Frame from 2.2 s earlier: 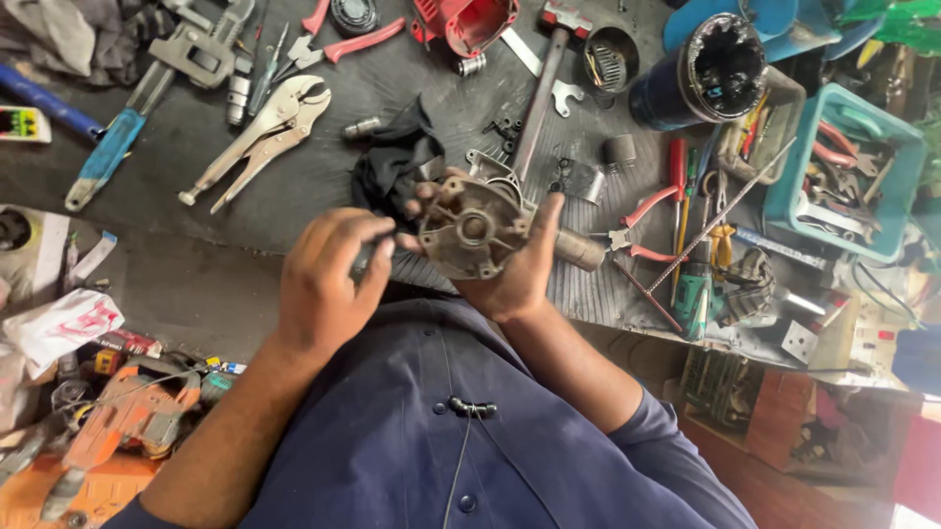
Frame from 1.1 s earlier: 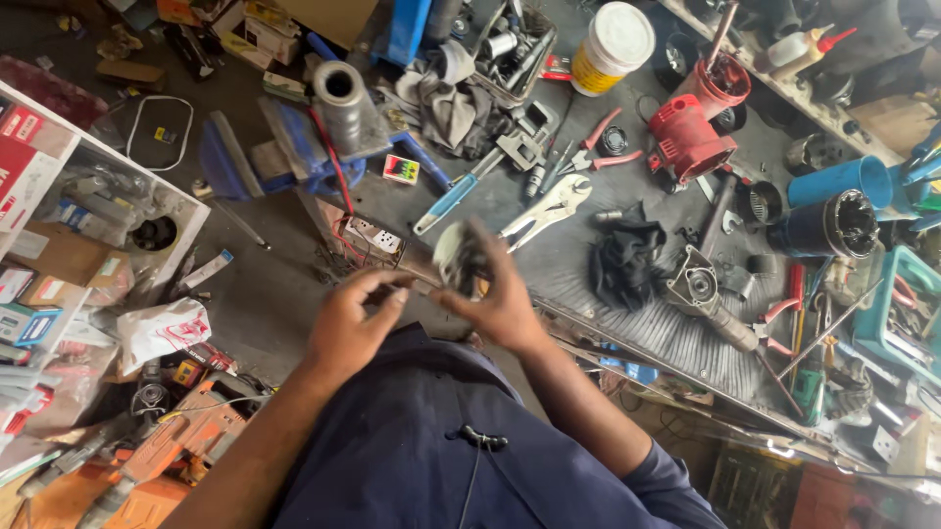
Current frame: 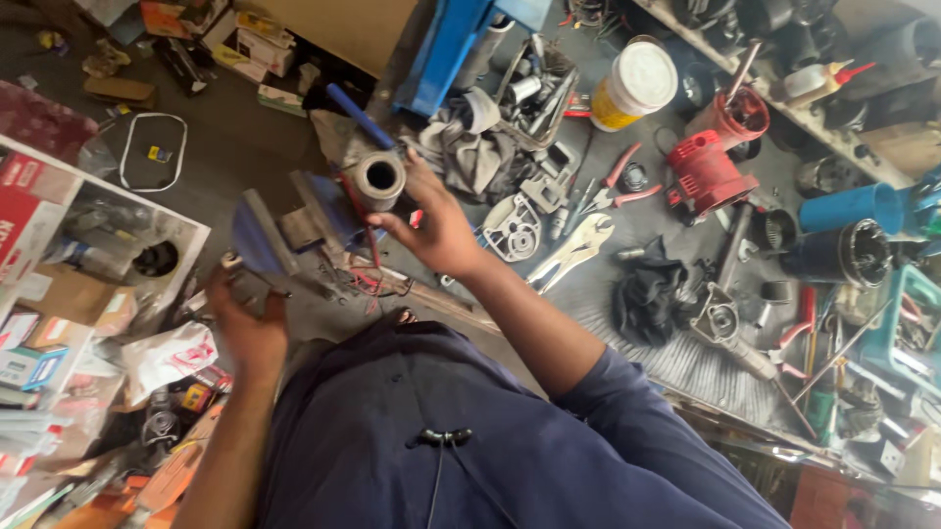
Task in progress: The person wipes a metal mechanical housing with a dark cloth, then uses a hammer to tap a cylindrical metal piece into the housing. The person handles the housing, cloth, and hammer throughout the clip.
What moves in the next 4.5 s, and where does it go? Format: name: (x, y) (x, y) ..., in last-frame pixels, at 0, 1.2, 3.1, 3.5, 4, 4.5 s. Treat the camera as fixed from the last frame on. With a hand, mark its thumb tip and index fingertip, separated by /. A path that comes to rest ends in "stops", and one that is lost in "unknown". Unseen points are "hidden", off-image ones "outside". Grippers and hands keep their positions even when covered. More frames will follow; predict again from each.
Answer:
narrow steel tube: (376, 182) (276, 229) hidden hidden (163, 227) (199, 202)
steel vise handle bar: (235, 269) (225, 337) hidden hidden (103, 305) (150, 258)
left hand: (278, 269)/(218, 232) (78, 418)/(75, 418) unknown
right hand: (365, 221)/(375, 166) (154, 275)/(180, 210) unknown

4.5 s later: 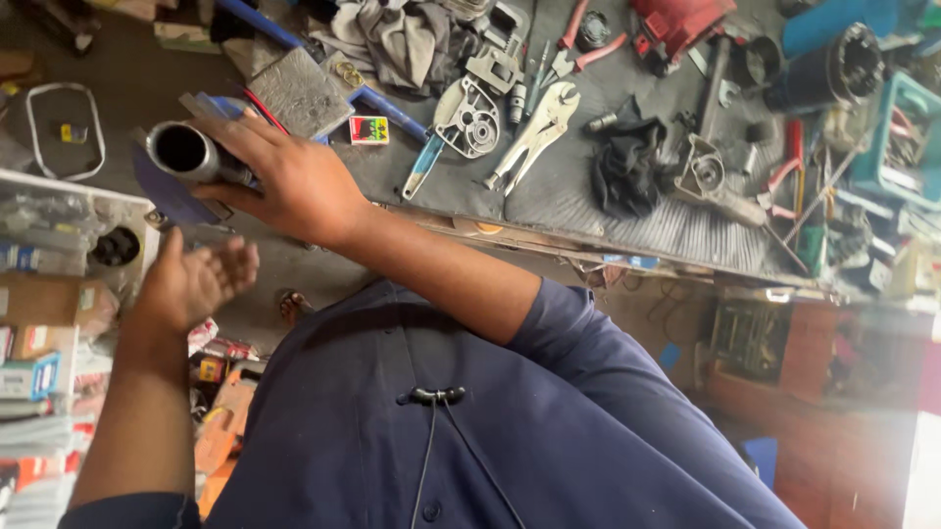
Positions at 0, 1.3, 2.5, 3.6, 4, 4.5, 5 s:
cast metal gear housing cover: (468, 119) (468, 119) (475, 69) (132, 108) (112, 110) (446, 117) (483, 102)
narrow steel tube: (191, 153) (198, 124) (198, 124) (198, 124) (198, 124) (198, 124) (155, 140)
steel vise handle bar: (159, 225) (238, 212) (166, 222) (166, 222) (166, 222) (166, 222) (182, 220)
left hand: (175, 182)/(259, 208) (337, 235)/(335, 212) (134, 207)/(122, 184) (4, 85)/outside outside (100, 207)/(143, 205) (186, 209)/(241, 249)
right hand: (187, 195)/(176, 99) (355, 164)/(351, 86) (441, 106)/(499, 3) (77, 177)/outside (59, 202)/outside (400, 128)/(471, 56) (126, 162)/(102, 24)

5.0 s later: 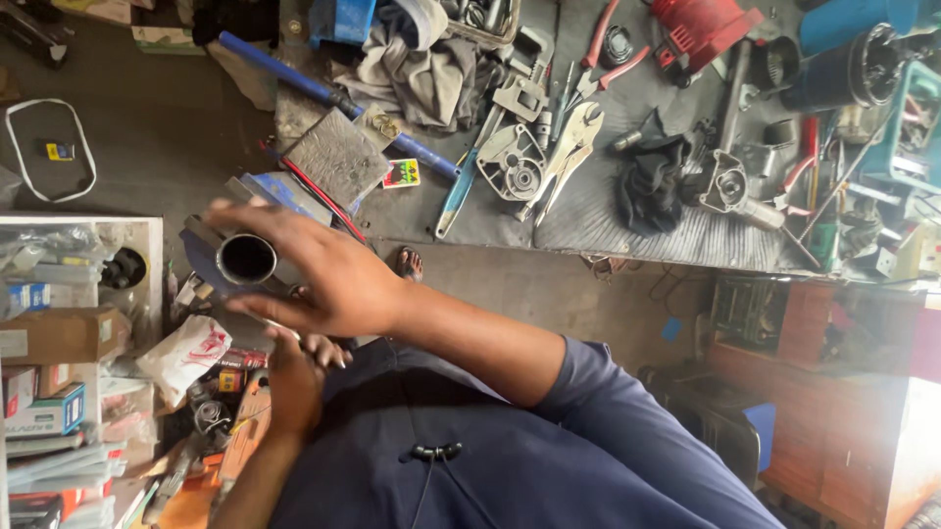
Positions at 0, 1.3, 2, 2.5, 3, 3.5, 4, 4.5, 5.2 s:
wide polished steel sleeve: hidden hidden hidden (575, 36) (323, 210) (270, 203) (269, 215) (241, 235) (243, 243)
steel vise handle bar: (276, 326) (277, 329) (297, 336) (210, 284) (207, 305) (227, 367) (217, 354) (158, 334) (126, 325)
left hand: (276, 312)/(320, 335) (290, 343)/(301, 317) (321, 358)/(336, 335) (186, 298)/(173, 233) (200, 295)/(211, 245) (266, 395)/(267, 390) (237, 369)/(245, 366) (151, 322)/(156, 259) outside/(104, 271)

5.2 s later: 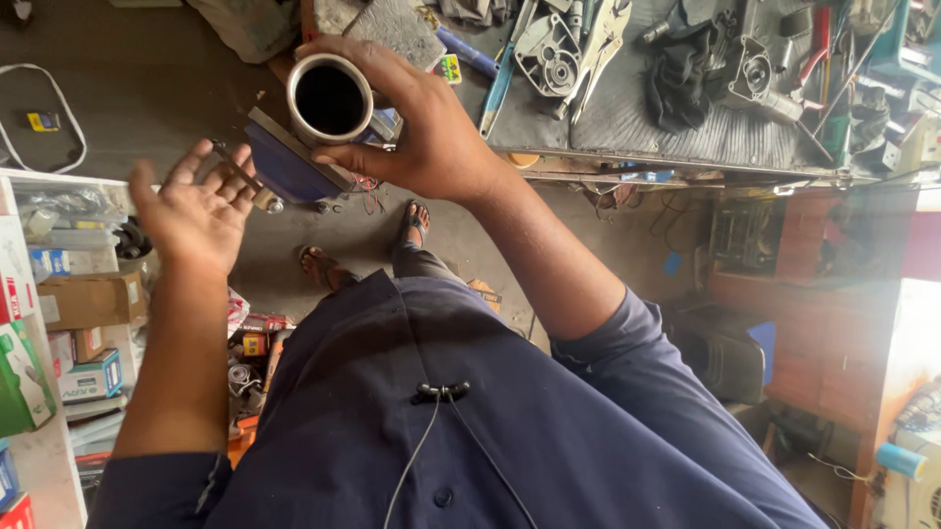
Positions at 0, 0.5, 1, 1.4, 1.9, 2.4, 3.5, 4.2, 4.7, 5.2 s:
cast metal gear housing cover: (547, 57) (547, 57) (547, 57) (582, 37) (358, 69) (338, 91) (356, 52) stops
wide polished steel sleeve: (331, 101) (291, 117) (280, 125) stops
steel vise handle bar: (243, 173) (210, 161) hidden hidden hidden (137, 79) stops
steel punch rod: hidden hidden hidden hidden hidden hidden hidden outside outside (374, 53)
left hand: (126, 125)/(214, 121) (118, 10)/(158, 84) unknown
right hand: (323, 162)/(321, 48) (333, 176)/(348, 66) (530, 82)/(588, 14) (585, 64)/outside (447, 138)/outside (404, 177)/outside (656, 60)/(669, 21) (661, 45)/(692, 4) (640, 47)/(671, 6) (439, 155)/outside

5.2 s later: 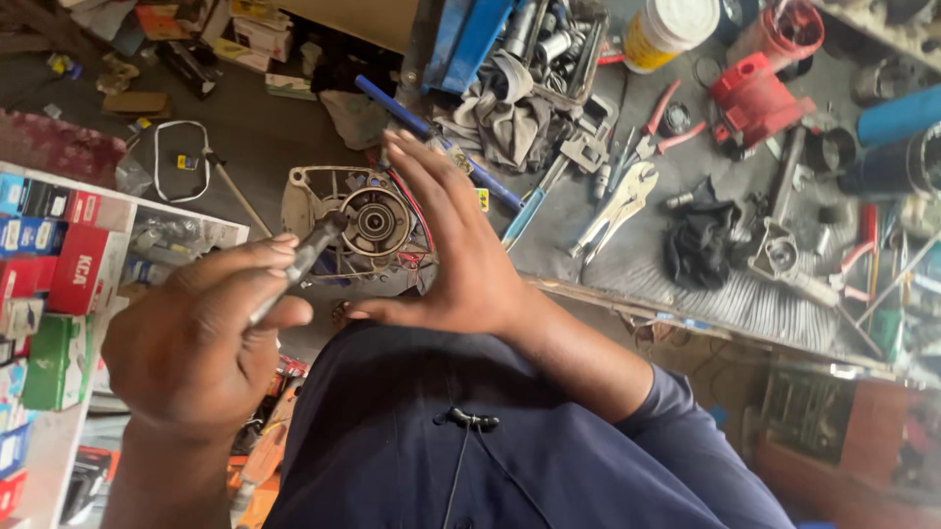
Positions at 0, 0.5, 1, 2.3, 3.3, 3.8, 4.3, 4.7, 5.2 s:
cast metal gear housing cover: (347, 220) (343, 227) (335, 228) (339, 238) (485, 315) (484, 318) (495, 321) (425, 328) (325, 236)
steel punch rod: (297, 267) (272, 241) (258, 244) (251, 241) (475, 359) (514, 310) (537, 279) (552, 309) (323, 247)
left hand: (306, 284)/(265, 270) (311, 256)/(281, 214) (303, 250)/(285, 216) (274, 242)/(249, 222) (493, 358)/(487, 334) (527, 381)/(492, 297) (537, 377)/(494, 270) (488, 377)/(432, 284) (361, 294)/(268, 198)
right hand: (363, 313)/(402, 151) (318, 301)/(322, 157) (309, 300)/(317, 161) (311, 317)/(322, 181) (565, 370)/(459, 279) (568, 373)/(468, 283) (545, 290)/(498, 276) (525, 336)/(527, 292) (312, 271)/(300, 230)

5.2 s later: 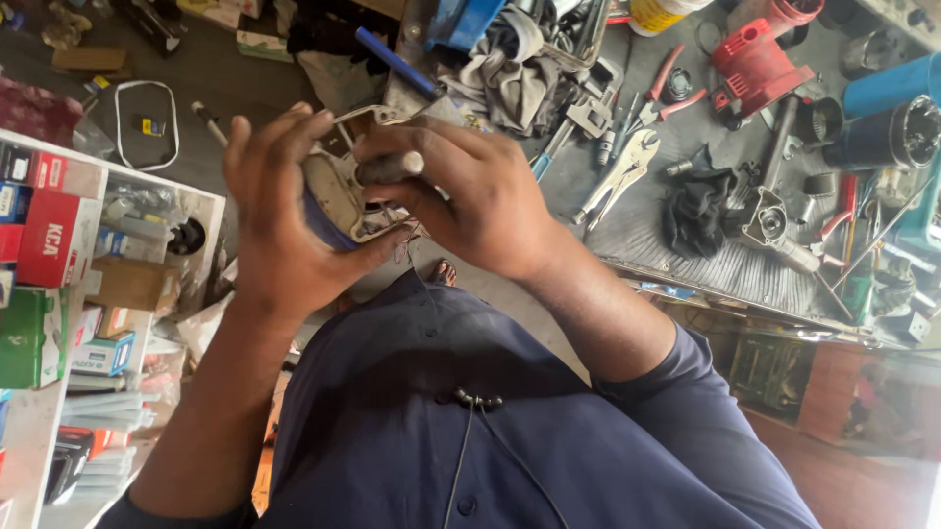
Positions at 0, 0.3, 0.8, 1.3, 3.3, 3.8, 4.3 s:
cast metal gear housing cover: (353, 179) (348, 169) (349, 182) (351, 174) hidden (313, 217) (473, 276)
steel punch rod: (388, 169) (389, 226) (390, 214) (421, 186) hidden (358, 183) (542, 214)
right hand: (373, 196)/(370, 149) (362, 201)/(353, 170) (379, 211)/(365, 181) (371, 205)/(378, 165) unknown

